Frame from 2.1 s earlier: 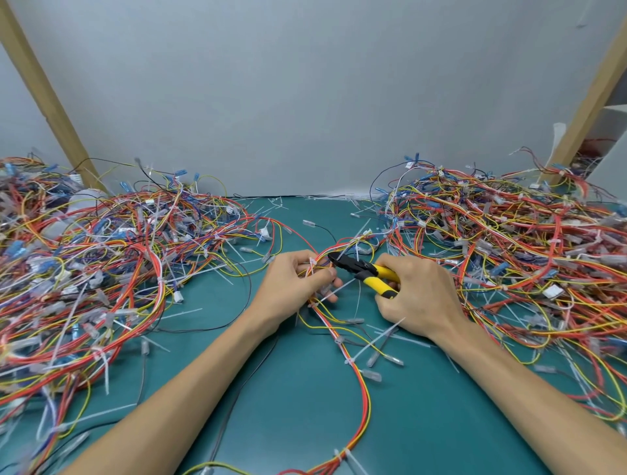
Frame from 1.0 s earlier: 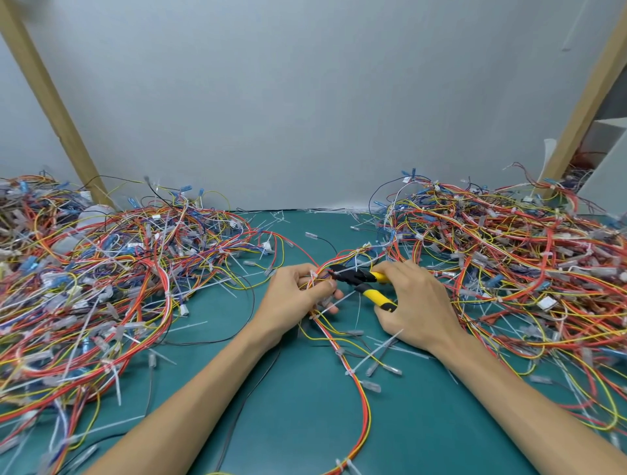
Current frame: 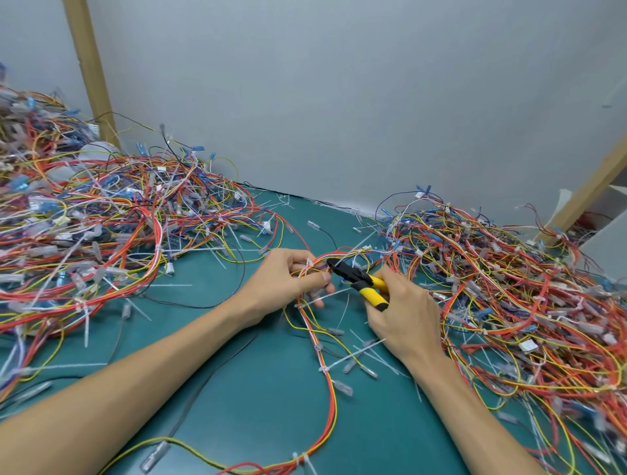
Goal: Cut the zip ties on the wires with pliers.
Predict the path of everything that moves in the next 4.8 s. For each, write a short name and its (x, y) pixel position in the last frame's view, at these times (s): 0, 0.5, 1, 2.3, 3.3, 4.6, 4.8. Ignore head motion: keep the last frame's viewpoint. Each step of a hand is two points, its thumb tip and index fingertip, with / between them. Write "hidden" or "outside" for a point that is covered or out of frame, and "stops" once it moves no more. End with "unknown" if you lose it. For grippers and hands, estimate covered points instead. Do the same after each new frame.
yellow and black cutting pliers: (361, 281) (360, 281) (359, 281) (378, 275) (406, 253) (387, 265) (385, 266)
zip-tied red and yellow wire harness: (315, 341) (316, 343) (317, 345) (315, 343) (328, 330) (324, 318) (318, 312)
left hand: (328, 277)/(324, 280) (329, 279)/(323, 282) (328, 281)/(324, 283) (329, 279)/(326, 281) (324, 267)/(332, 257) (317, 259)/(319, 242) (307, 249)/(316, 245)
right hand: (362, 295)/(374, 290) (361, 297)/(372, 282) (362, 297)/(375, 288) (375, 290)/(393, 289) (385, 265)/(409, 247) (373, 278)/(391, 280) (371, 278)/(390, 278)

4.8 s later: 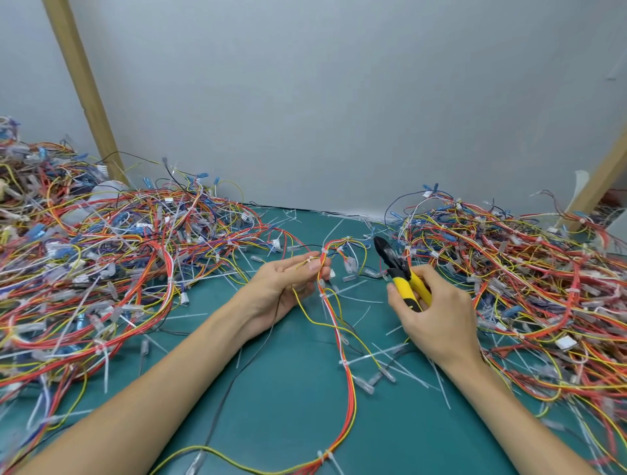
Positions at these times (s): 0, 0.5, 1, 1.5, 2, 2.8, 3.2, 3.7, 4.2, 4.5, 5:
yellow and black cutting pliers: (400, 273) (409, 263) (394, 274) (380, 287) (377, 294) stops
zip-tied red and yellow wire harness: (336, 328) (341, 342) (343, 336) (335, 346) (338, 358) (340, 356) (339, 356) (321, 355) stops
left hand: (317, 265)/(327, 259) (330, 270)/(347, 271) (328, 268)/(335, 271) (338, 280)/(337, 286) (346, 293)/(339, 298) (348, 288)/(348, 300) (342, 290)/(338, 305) (346, 291)/(336, 313) (343, 292)/(334, 312) stops
right hand: (387, 287)/(407, 286) (397, 278)/(412, 257) (391, 294)/(399, 259) (382, 309)/(384, 274) (381, 316)/(382, 286) (381, 314)/(384, 297) (378, 317)/(382, 298) (384, 319)/(386, 290) (386, 317)/(387, 284) stops

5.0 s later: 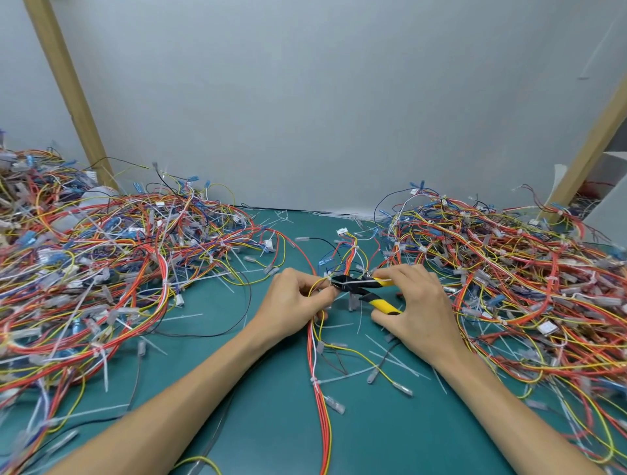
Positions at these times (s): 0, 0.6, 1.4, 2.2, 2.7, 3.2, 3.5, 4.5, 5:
zip-tied red and yellow wire harness: (312, 350) (312, 349) (322, 348) (348, 354) stops
left hand: (333, 290)/(324, 309) (336, 288)/(327, 308) (335, 280)/(342, 294) (346, 291)/(340, 296) (343, 293)/(339, 297) (343, 294)/(338, 300) (344, 295)/(340, 301) (340, 293)/(337, 299) (339, 292)/(337, 297)

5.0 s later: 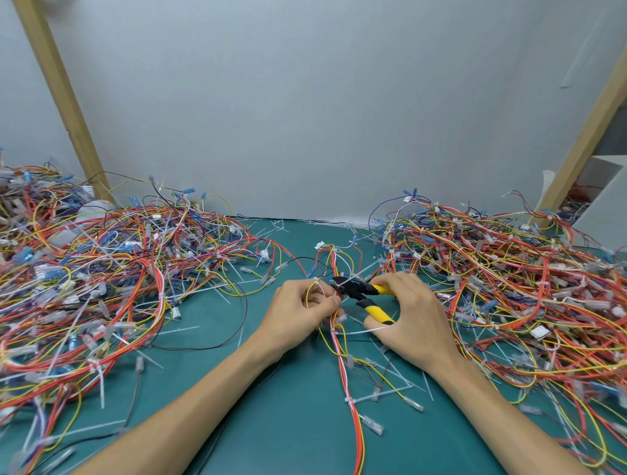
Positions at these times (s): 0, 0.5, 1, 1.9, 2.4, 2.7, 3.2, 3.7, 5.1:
zip-tied red and yellow wire harness: (341, 362) (340, 362) (348, 355) (309, 358) stops
left hand: (335, 301)/(332, 306) (336, 299)/(336, 303) (340, 281)/(331, 279) (328, 282)/(335, 304) (329, 280)/(338, 299) (329, 280)/(337, 300) (330, 284)/(338, 304) stops
right hand: (369, 318)/(371, 289) (374, 316)/(372, 289) (374, 313)/(377, 292) (367, 312)/(373, 299) (361, 305)/(368, 279) (363, 311)/(369, 287) (367, 314)/(385, 306) (369, 313)/(395, 313) (371, 314)/(394, 314)

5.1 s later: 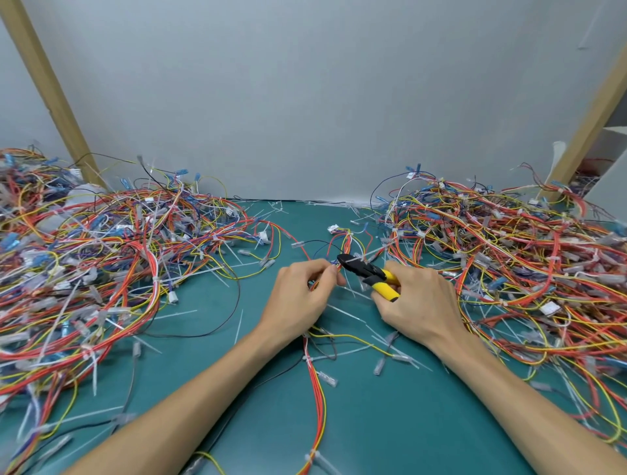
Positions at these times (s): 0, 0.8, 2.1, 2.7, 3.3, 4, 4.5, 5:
yellow and black cutting pliers: (371, 275) (382, 266) (405, 241) (410, 246) (392, 263) (403, 255) (386, 266) (399, 247)
zip-tied red and yellow wire harness: (306, 341) (332, 337) (327, 325) (321, 318) (337, 324) (335, 298) (346, 319) (371, 328)
left hand: (333, 266)/(341, 286) (342, 300)/(354, 293) (343, 294)/(332, 276) (331, 279)/(332, 272) (361, 268)/(360, 280) (343, 246)/(354, 250) (354, 284)/(359, 288) (381, 284)/(384, 290)
right hand: (374, 294)/(398, 294) (382, 284)/(403, 286) (391, 273)/(426, 241) (388, 267)/(408, 245) (370, 273)/(380, 237) (384, 260)/(394, 238) (369, 272)/(374, 257) (379, 269)/(372, 248)

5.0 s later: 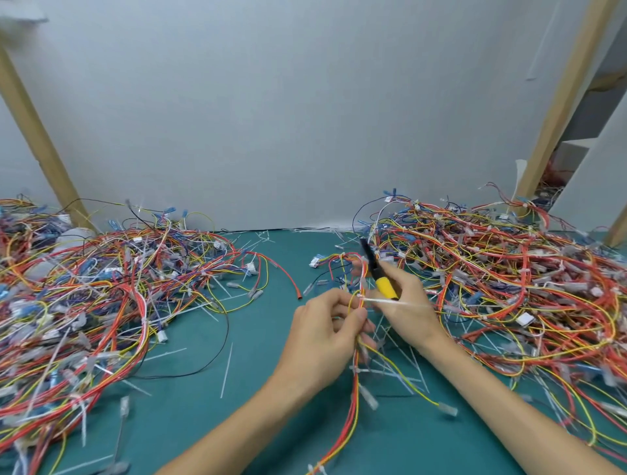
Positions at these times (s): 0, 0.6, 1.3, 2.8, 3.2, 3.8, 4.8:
yellow and black cutting pliers: (378, 270) (404, 263) (373, 268) (350, 288) (349, 286) (344, 290) (348, 293)
zip-tied red and yellow wire harness: (356, 353) (328, 305) (326, 331) (314, 324) (315, 323) (318, 331) (319, 333)
left hand: (362, 309)/(365, 315) (326, 260)/(333, 267) (324, 296)/(325, 299) (313, 313)/(322, 279) (310, 287)/(317, 286) (318, 291)/(322, 293) (318, 292)/(324, 292)
right hand: (361, 292)/(353, 273) (387, 274)/(386, 257) (355, 296)/(381, 265) (349, 301)/(355, 277) (347, 302)/(353, 275) (344, 306)/(348, 279) (343, 306)/(353, 298)

